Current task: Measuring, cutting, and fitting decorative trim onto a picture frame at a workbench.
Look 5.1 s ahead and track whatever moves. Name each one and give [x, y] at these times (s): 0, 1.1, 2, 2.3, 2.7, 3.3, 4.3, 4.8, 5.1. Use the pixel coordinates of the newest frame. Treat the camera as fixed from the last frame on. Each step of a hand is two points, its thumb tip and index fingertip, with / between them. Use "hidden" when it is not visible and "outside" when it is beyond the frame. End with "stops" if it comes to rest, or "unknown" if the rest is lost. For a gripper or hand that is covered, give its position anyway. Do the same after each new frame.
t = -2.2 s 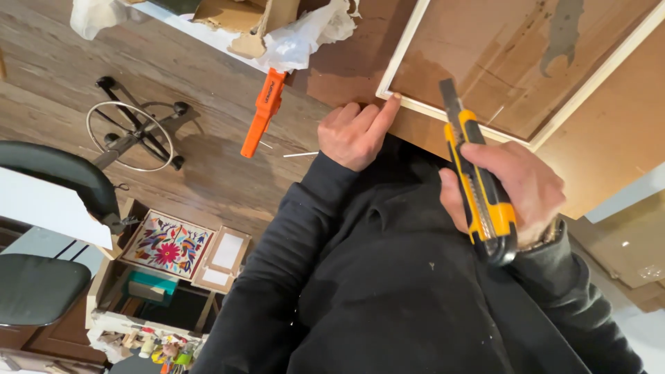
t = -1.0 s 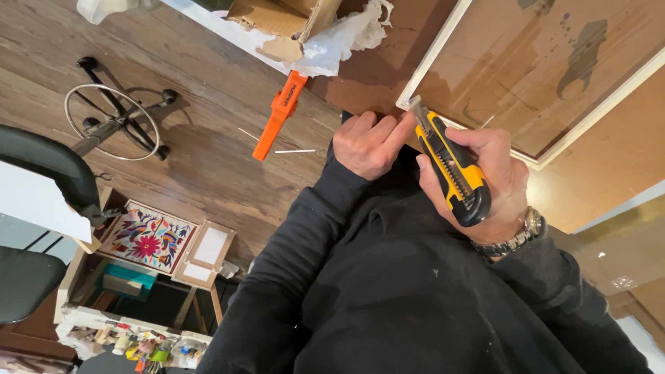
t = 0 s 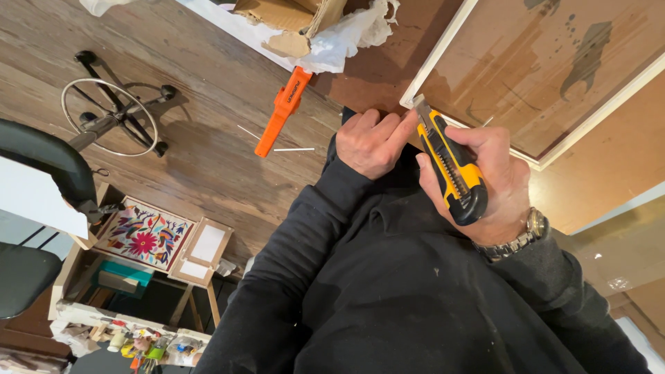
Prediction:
yellow and black utility knife: [448, 163] [448, 167] [450, 168] [450, 168] [448, 167] [443, 167] [609, 183] [582, 131] [572, 134]
thin white trim strip: hidden hidden hidden [496, 149] hidden hidden [488, 141] [506, 159] [503, 164]
left hand: [400, 133]/[417, 106] [399, 135]/[416, 107] [399, 136]/[416, 108] [399, 135]/[416, 109] [400, 134]/[415, 109] [401, 134]/[414, 111] [412, 128]/[414, 125] [441, 135]/[451, 119] [444, 138]/[455, 122]
right hand: [421, 163]/[459, 133] [421, 167]/[457, 135] [422, 167]/[459, 135] [422, 167]/[458, 137] [419, 166]/[456, 136] [416, 166]/[451, 136] [577, 182]/[606, 158] [584, 134]/[587, 124] [577, 136]/[575, 127]

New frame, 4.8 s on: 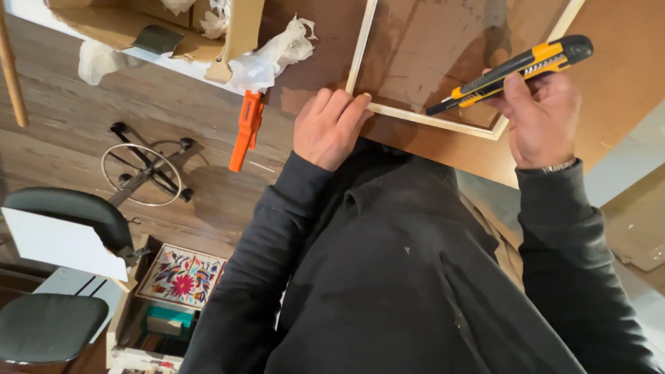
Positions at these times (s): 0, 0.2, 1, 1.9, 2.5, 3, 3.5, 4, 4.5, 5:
yellow and black utility knife: [514, 73] [510, 80] [507, 80] [613, 102] [627, 258] [559, 243] [565, 230] [559, 232] [532, 211] [532, 203]
thin white trim strip: [428, 117] [432, 124] [432, 125] [515, 69] [578, 145] [584, 140] [571, 141] [588, 149] stops
left hand: [368, 111]/[366, 93] [373, 115]/[375, 96] [411, 131]/[414, 122] [429, 108]/[435, 105] [593, 125]/[598, 107] [602, 115]/[581, 121] [582, 118]/[563, 119] [585, 142]/[589, 129] [577, 147]/[595, 133] [576, 148]/[594, 134]
right hand: [516, 75]/[518, 65] [515, 80]/[511, 72] [509, 81]/[505, 73] [644, 148]/[626, 137] [658, 275]/[659, 262] [560, 266]/[552, 254] [539, 239]/[545, 230] [535, 239]/[546, 231] [523, 224]/[547, 212] [524, 219]/[545, 204]

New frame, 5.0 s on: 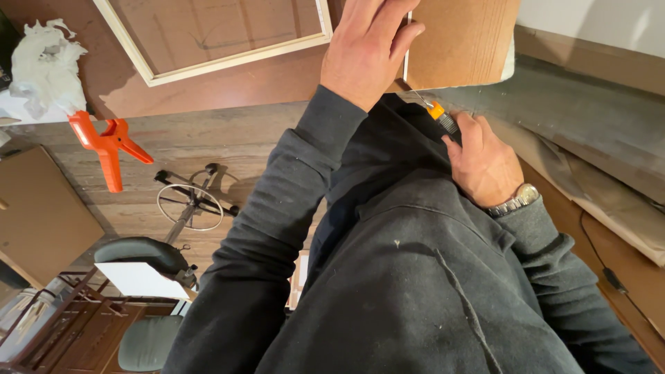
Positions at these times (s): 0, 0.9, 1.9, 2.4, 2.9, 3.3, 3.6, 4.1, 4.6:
yellow and black utility knife: [444, 118] [445, 118] [442, 121] [441, 118] [440, 119] [519, 121] [521, 41] outside outside
thin white trim strip: [408, 26] [411, 27] [411, 27] [411, 27] [411, 29] [411, 35] [405, 9] [385, 28] [370, 48]
left hand: [417, 28]/outside [419, 27]/[412, 5] [421, 27]/[412, 6] [421, 32]/[414, 6] [419, 25]/[408, 9] [419, 35]/[413, 10] [388, 64]/[394, 29] [349, 100]/[348, 73] [324, 102]/[324, 74]
right hand: [446, 142]/[458, 113] [448, 141]/[458, 111] [444, 142]/[456, 118] [443, 142]/[457, 120] [443, 144]/[457, 123] [492, 139]/[517, 114] [506, 67]/[548, 20] outside [429, 10]/[428, 8]

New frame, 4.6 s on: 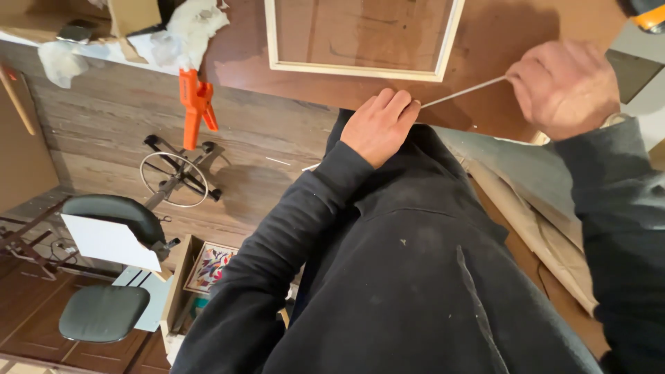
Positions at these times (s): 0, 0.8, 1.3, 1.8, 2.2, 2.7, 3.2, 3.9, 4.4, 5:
thin white trim strip: [463, 91] [420, 89] [391, 75] [364, 73] [355, 72] [357, 69] [378, 61] [338, 61] stops
light wooden picture frame with glass: [362, 26] [362, 26] outside outside outside outside outside outside stops
left hand: [405, 124]/[414, 100] [344, 91]/[342, 91] [267, 73]/[256, 37] [270, 81]/[265, 52] [271, 79]/[271, 71] [273, 75]/[272, 69] [351, 74]/[348, 60] [432, 74]/[435, 67] stops
right hand: [522, 77]/[524, 76] [498, 90]/[500, 91] [479, 81]/[475, 85] [444, 76]/[448, 80] [437, 74]/[441, 79] [454, 77]/[461, 62] [459, 85]/[460, 51] [463, 77]/[460, 54] [464, 57]/[481, 54] [446, 65]/[458, 56]

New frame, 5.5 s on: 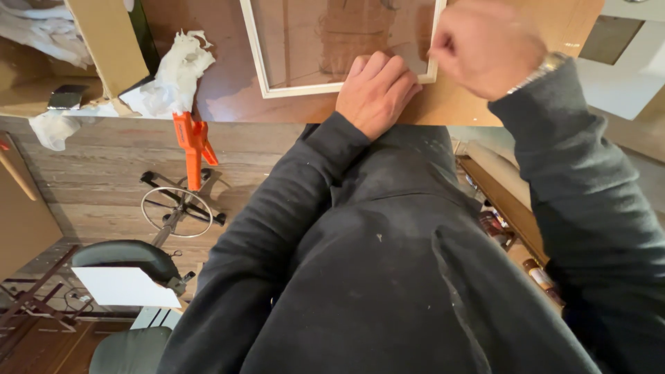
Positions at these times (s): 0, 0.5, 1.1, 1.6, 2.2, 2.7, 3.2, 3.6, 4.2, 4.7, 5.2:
thin white trim strip: [330, 86] [329, 87] [336, 86] [331, 88] [333, 95] [334, 93] [334, 93] [336, 91] [333, 94] [331, 97] [351, 102]
light wooden picture frame with glass: [343, 29] [343, 29] [343, 29] [343, 29] [343, 29] [343, 29] [343, 29] [343, 29] [343, 29] [343, 29] outside
left hand: [416, 86]/[412, 77] [418, 88]/[414, 81] [429, 83]/[422, 77] [420, 92]/[412, 86] [430, 99]/[440, 81] [426, 94]/[431, 82] [418, 91]/[423, 77] [423, 90]/[426, 78] [420, 90]/[429, 78] [424, 100]/[429, 87] [312, 65]/[274, 32]
right hand: [438, 54]/[447, 48] [449, 23]/[459, 25] [459, 40]/[467, 37] [464, 59]/[474, 55] [468, 97]/[478, 96] [464, 72]/[479, 75] [440, 72]/[452, 75] [462, 78]/[475, 78] [462, 84]/[476, 85] [458, 81]/[470, 82] [446, 73]/[462, 59]

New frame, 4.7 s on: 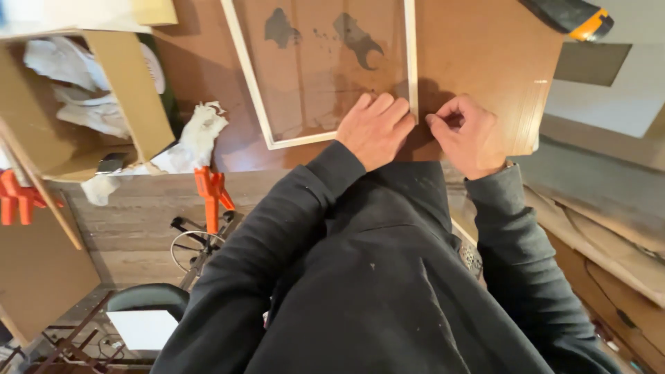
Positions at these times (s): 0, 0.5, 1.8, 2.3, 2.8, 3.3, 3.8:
thin white trim strip: [327, 135] [343, 138] stops
light wooden picture frame with glass: [324, 54] [319, 45] [330, 60] [339, 61] [322, 59] stops
left hand: [403, 132]/[406, 121] [305, 110]/[273, 89] outside outside outside outside [47, 277]/outside
right hand: [432, 114]/[442, 114] [419, 109]/[432, 96] [426, 126]/[438, 108] [424, 128]/[437, 112] [420, 130]/[433, 114] [417, 104]/[427, 83] [404, 114]/[416, 86]

